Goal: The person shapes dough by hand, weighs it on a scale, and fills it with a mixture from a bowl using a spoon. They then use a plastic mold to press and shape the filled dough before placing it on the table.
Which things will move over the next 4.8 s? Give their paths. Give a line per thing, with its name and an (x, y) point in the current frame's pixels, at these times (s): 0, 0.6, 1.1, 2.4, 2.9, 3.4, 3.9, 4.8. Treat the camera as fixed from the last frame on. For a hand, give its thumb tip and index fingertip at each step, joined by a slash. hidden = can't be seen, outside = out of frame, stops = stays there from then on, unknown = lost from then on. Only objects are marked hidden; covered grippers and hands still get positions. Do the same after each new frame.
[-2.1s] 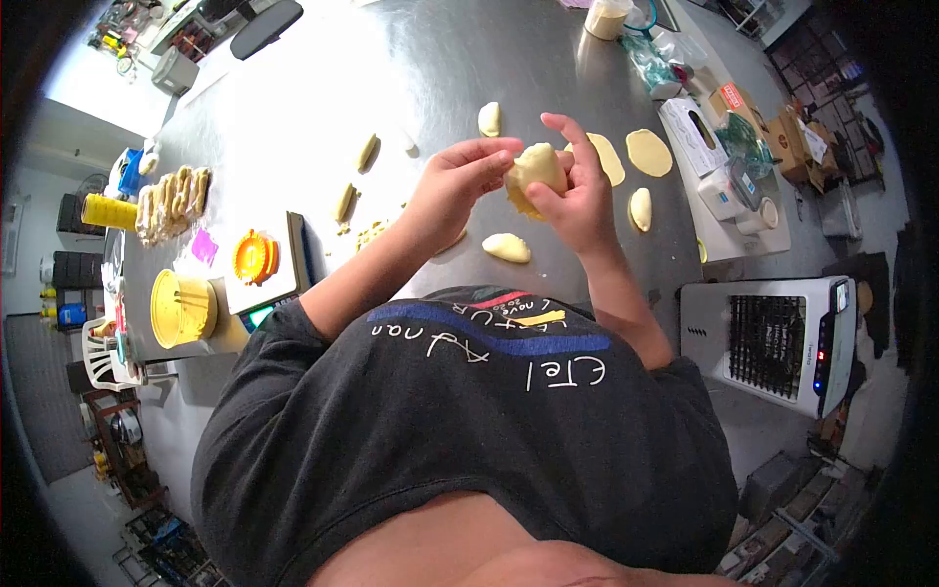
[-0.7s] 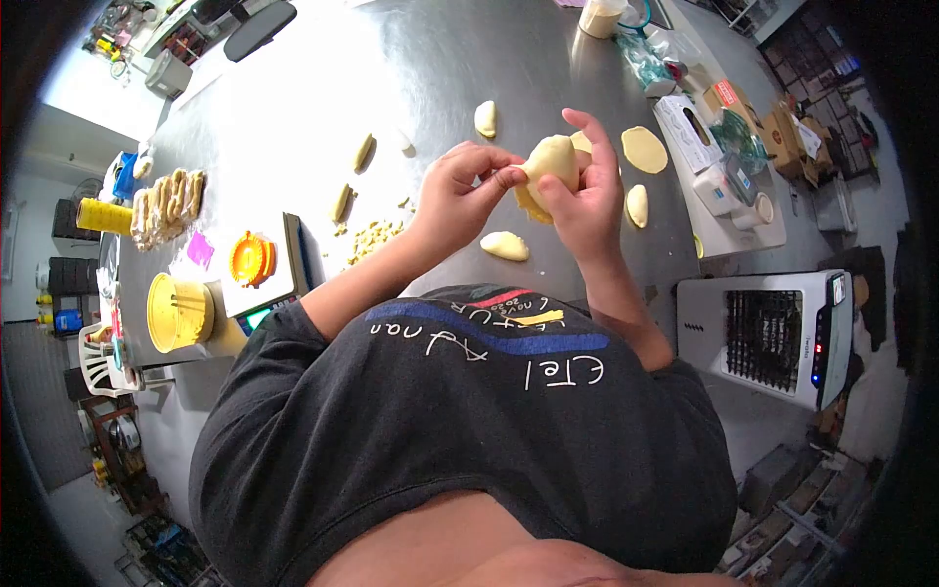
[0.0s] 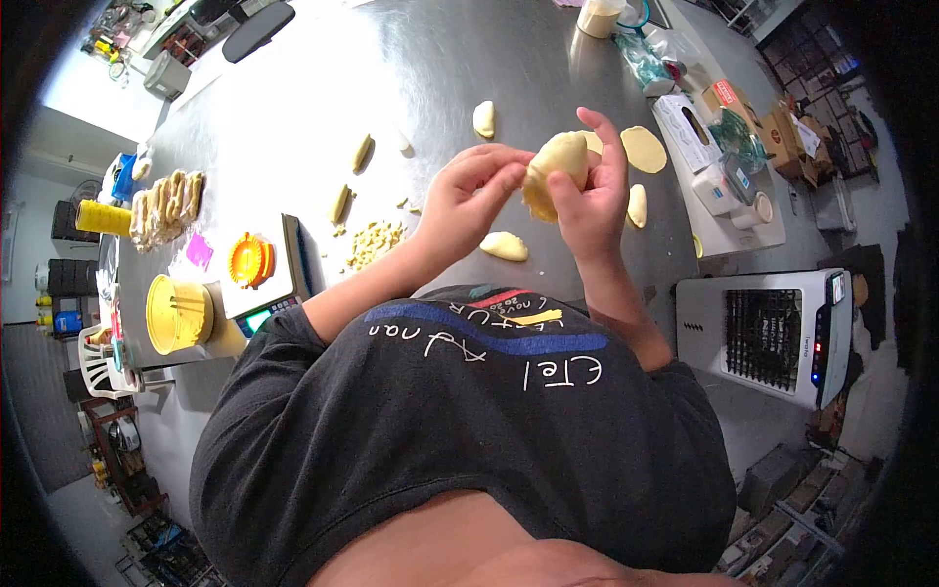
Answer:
crimped half-moon empanada: (556, 172) (554, 176) (562, 172) (568, 169) (571, 166) (574, 166) (582, 164) (596, 159)
left hand: (521, 176)/(526, 164) (514, 173)/(522, 173) (522, 185)/(520, 173) (519, 165)/(532, 164) (526, 182)/(528, 176) (521, 170)/(532, 163) (536, 182)/(538, 168) (547, 183)/(547, 167)
right hand: (550, 172)/(578, 115) (546, 180)/(574, 111) (554, 176)/(586, 109) (562, 168)/(597, 113) (566, 162)/(610, 113) (568, 162)/(613, 112) (580, 157)/(640, 114) (594, 154)/(678, 125)

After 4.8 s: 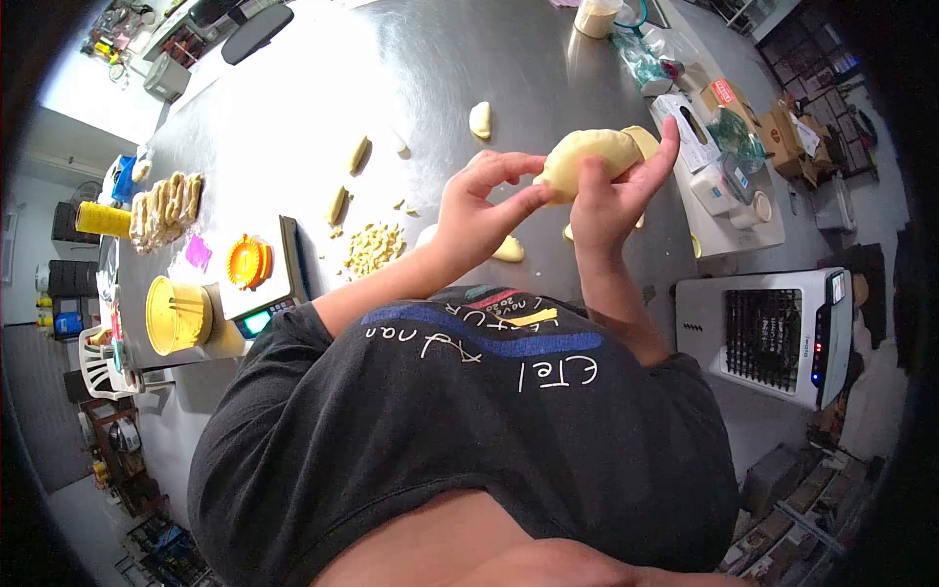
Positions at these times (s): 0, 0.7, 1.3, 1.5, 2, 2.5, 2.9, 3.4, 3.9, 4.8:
crimped half-moon empanada: (588, 158) (577, 150) (461, 139) (356, 150) (211, 193) (175, 218) (188, 209) (168, 200) (166, 197) (148, 205)
left hand: (538, 184)/(539, 167) (518, 159)/(536, 160) (421, 179)/(434, 168) (331, 171)/(365, 148) (237, 215)/(247, 199) (201, 217)/(215, 217) (212, 209)/(229, 206) (202, 207)/(212, 190) (197, 201)/(220, 183) (183, 198)/(199, 196)
right hand: (586, 154)/(671, 123) (580, 142)/(662, 101) (472, 131)/(572, 71) (382, 134)/(479, 55) (233, 170)/(293, 98) (205, 190)/(243, 130) (218, 183)/(259, 128) (202, 172)/(231, 122) (199, 169)/(225, 122) (188, 177)/(197, 130)

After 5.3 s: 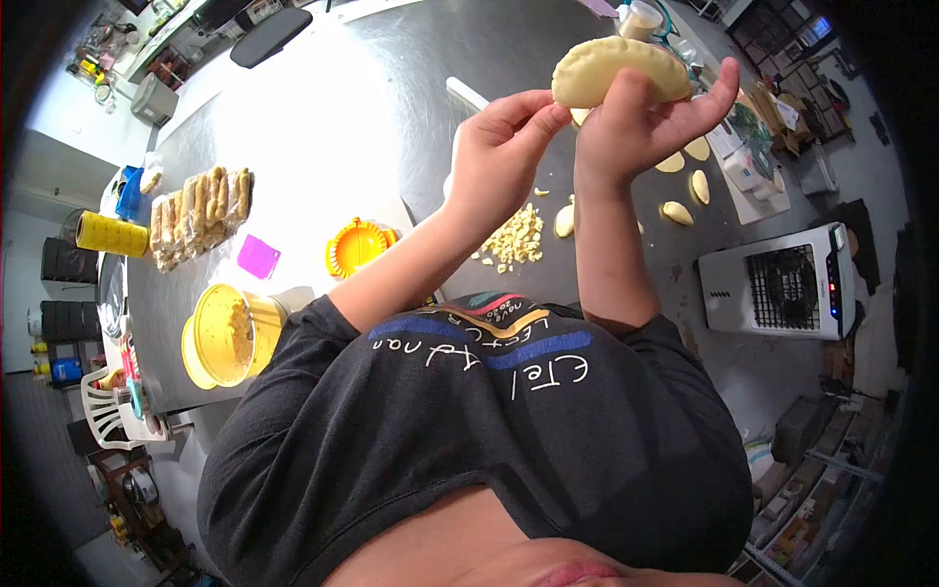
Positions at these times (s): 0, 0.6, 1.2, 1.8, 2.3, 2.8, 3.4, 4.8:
crimped half-moon empanada: (619, 70) (636, 85) (635, 99) (661, 119) (683, 121) (623, 151) (603, 174) (603, 174)
left hand: (555, 114)/(560, 101) (569, 114)/(571, 91) (570, 121)/(577, 103) (590, 135)/(592, 125) (639, 133)/(634, 132) (583, 185)/(572, 184) (588, 213)/(581, 210) (667, 134)/(658, 131)
right hand: (635, 73)/(729, 68) (666, 87)/(739, 77) (658, 108)/(736, 100) (683, 124)/(764, 129) (700, 128)/(758, 121) (623, 143)/(639, 111) (652, 138)/(654, 123) (674, 140)/(668, 136)

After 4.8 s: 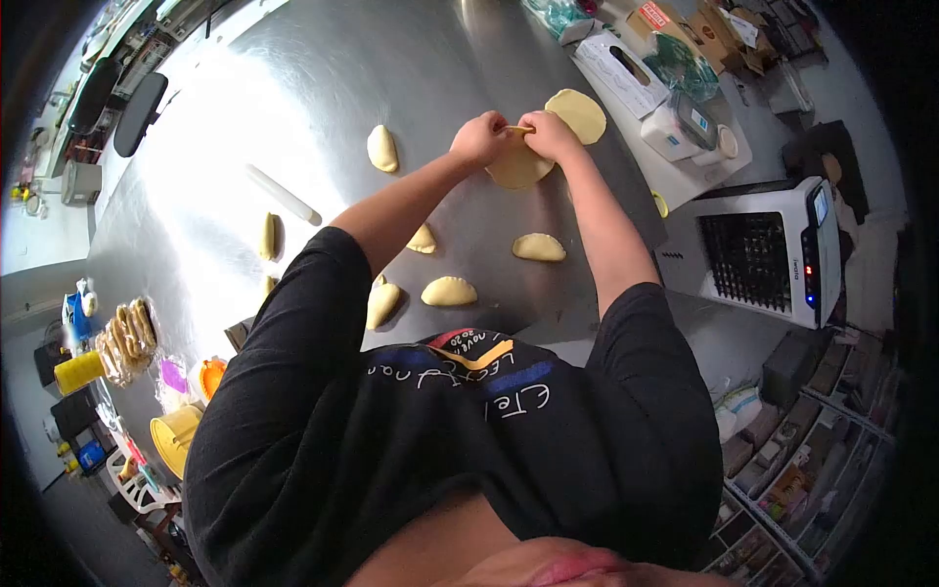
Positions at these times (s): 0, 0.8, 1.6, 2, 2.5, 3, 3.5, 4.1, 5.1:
flat round dough disc: (518, 158) (534, 159) (294, 325) (236, 395) (221, 379) stops
left hand: (511, 133)/(502, 128) (527, 136)/(518, 131) (238, 358)/(261, 323) (216, 412)/(219, 396) (203, 392)/(205, 383) (197, 400)/(186, 392) (218, 428)/(203, 419) (170, 451)/(168, 440) (163, 456)/(164, 452)
right hand: (529, 135)/(521, 130) (549, 140)/(541, 132) (318, 318)/(312, 288) (216, 387)/(217, 367) (207, 380)/(202, 360) (211, 379)/(199, 363) (228, 390)/(210, 389) (193, 444)/(176, 436) (178, 457)/(178, 452)

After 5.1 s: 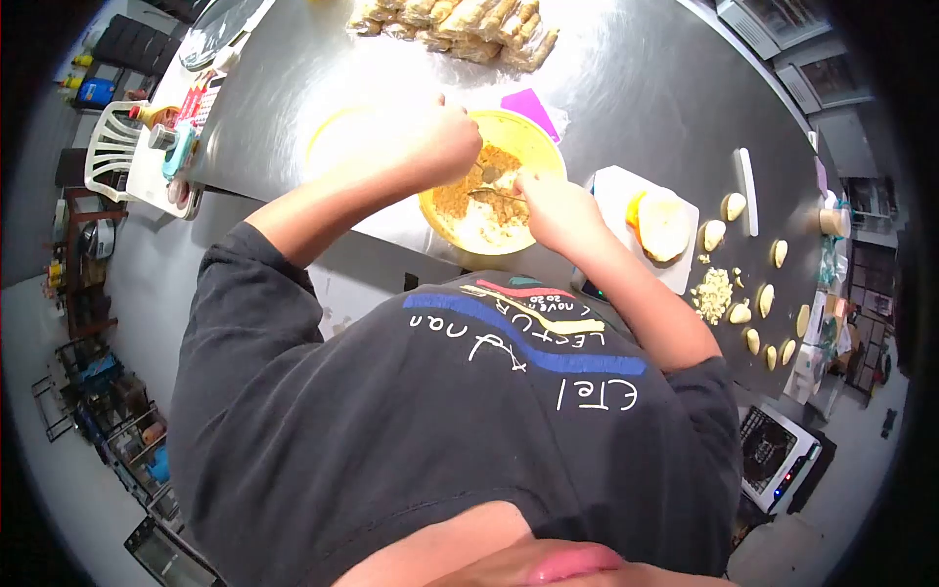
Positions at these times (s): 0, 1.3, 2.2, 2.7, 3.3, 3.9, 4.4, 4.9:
large metal spoon: (496, 194) (489, 226) (601, 206) (696, 263) (701, 267) (713, 218) (693, 181) (688, 178)
slim metal spoon: (472, 132) (469, 139) (481, 156) (661, 262) (667, 272) (657, 327) (675, 332) (678, 333)
left hand: (446, 154)/(448, 154) (428, 160)/(436, 150) (445, 196)/(449, 194) (630, 287)/(629, 275) (644, 301)/(637, 299) (648, 319)/(642, 311) (649, 339)/(647, 333) (651, 340)/(648, 334)
right hand: (535, 203)/(530, 196) (531, 224)/(522, 219) (671, 249)/(643, 228) (730, 304)/(718, 283) (729, 308)/(718, 287) (723, 264)/(718, 257) (707, 225)/(704, 222) (704, 222)/(701, 216)

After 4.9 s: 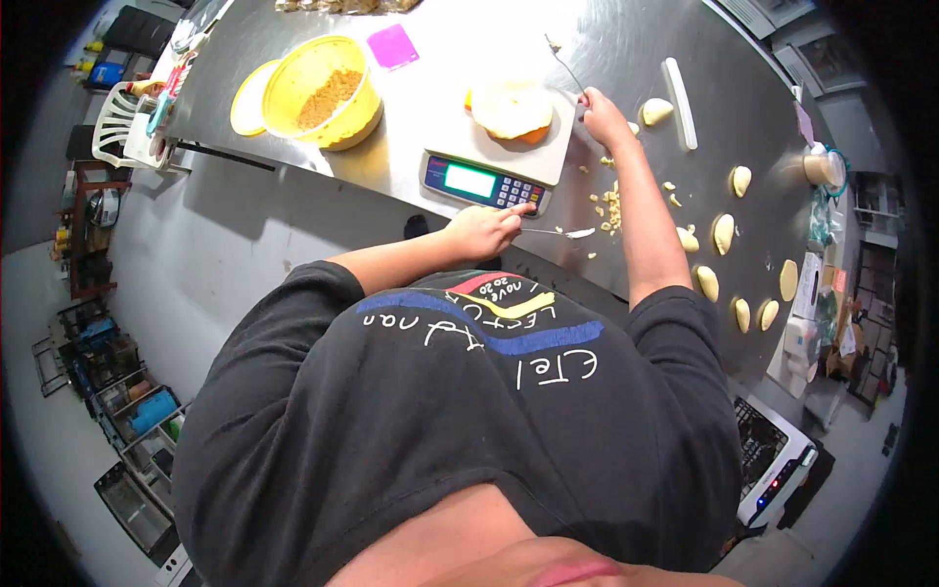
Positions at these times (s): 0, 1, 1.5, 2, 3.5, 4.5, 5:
large metal spoon: (566, 69) (546, 128) (567, 130) (246, 237) (303, 89) (357, 78) (551, 129)
slim metal spoon: (553, 232) (487, 125) (492, 116) (490, 111) (262, 58) (259, 51) (456, 106)
left hand: (513, 238)/(508, 229) (460, 150)/(467, 139) (457, 147)/(467, 134) (452, 147)/(461, 131) (267, 92)/(265, 88) (248, 90)/(260, 82) (412, 135)/(419, 126)
right hand: (590, 110)/(586, 105) (578, 153)/(567, 140) (607, 162)/(596, 151) (512, 390)/(430, 369) (316, 90)/(326, 93) (415, 84)/(389, 77) (592, 175)/(576, 151)

